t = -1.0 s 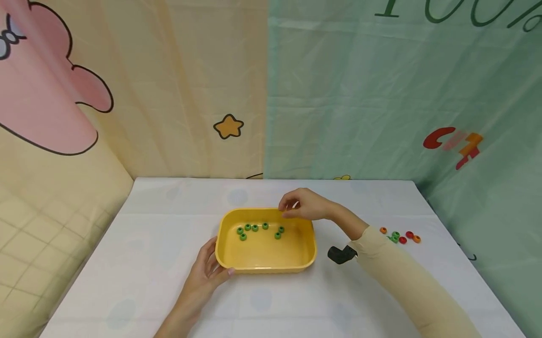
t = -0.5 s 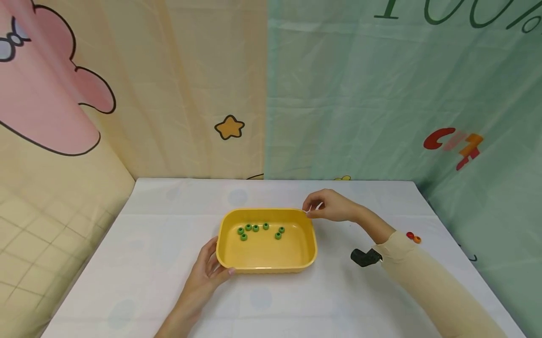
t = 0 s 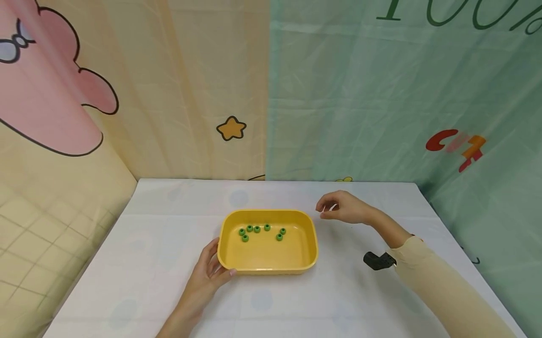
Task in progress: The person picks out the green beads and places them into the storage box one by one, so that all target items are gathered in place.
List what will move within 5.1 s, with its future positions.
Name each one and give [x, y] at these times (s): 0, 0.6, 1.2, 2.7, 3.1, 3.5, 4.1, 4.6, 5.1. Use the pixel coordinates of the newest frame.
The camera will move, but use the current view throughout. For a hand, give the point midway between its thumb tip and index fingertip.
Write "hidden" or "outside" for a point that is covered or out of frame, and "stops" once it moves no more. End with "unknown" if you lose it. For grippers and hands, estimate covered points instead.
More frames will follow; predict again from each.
green bead: [398, 237] [398, 237] [398, 237] [399, 237] [401, 235] [400, 226] [377, 220] [353, 216] [332, 214]
right hand: [317, 215] [343, 214] [375, 217] [396, 242] [398, 238] [396, 229] [373, 223] [351, 219] [329, 217]

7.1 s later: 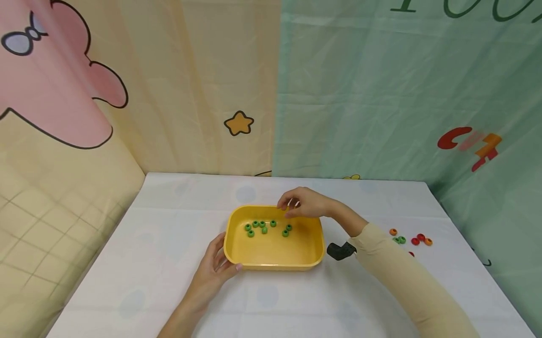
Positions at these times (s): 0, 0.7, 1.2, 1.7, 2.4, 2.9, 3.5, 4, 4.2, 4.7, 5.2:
green bead: [401, 239] [401, 239] [401, 239] [401, 239] [401, 239] [401, 239] [401, 239] [401, 237] [405, 231] [400, 222] [381, 215]
right hand: [280, 214] [294, 211] [315, 211] [337, 210] [373, 212] [394, 221] [401, 241] [401, 240] [404, 234] [397, 225] [379, 219]

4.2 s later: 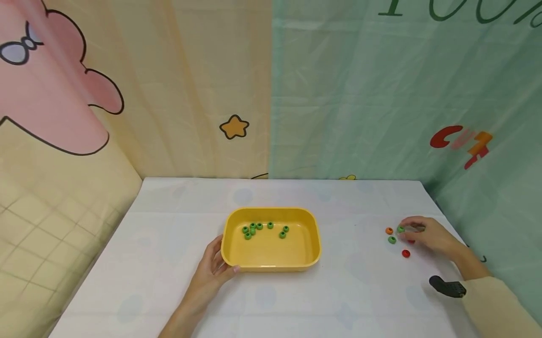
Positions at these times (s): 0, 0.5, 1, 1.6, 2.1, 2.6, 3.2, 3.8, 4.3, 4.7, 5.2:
green bead: [401, 229] [395, 220] [376, 214] [357, 211] [336, 209] [311, 211] [283, 213] [261, 220] [265, 228] stops
right hand: [400, 233] [393, 224] [375, 218] [356, 215] [336, 214] [310, 215] [282, 217] [260, 220] [269, 215] [286, 212] [303, 210]

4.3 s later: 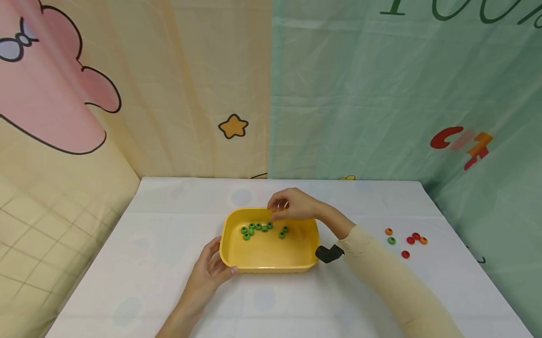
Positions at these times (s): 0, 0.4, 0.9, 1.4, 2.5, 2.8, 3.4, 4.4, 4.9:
green bead: [391, 240] [391, 240] [391, 240] [391, 240] [391, 240] [391, 240] [391, 240] [394, 234] [387, 221]
right hand: [268, 216] [286, 212] [303, 210] [323, 209] [376, 211] [387, 217] [394, 233] [393, 238] [386, 225]

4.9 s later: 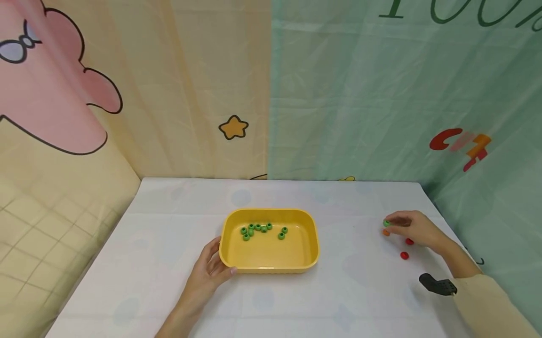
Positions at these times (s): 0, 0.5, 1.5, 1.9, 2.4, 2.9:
green bead: [386, 223] [371, 217] [335, 210] [322, 214] [302, 212] [283, 211]
right hand: [385, 226] [369, 221] [334, 214] [320, 217] [300, 217] [282, 216]

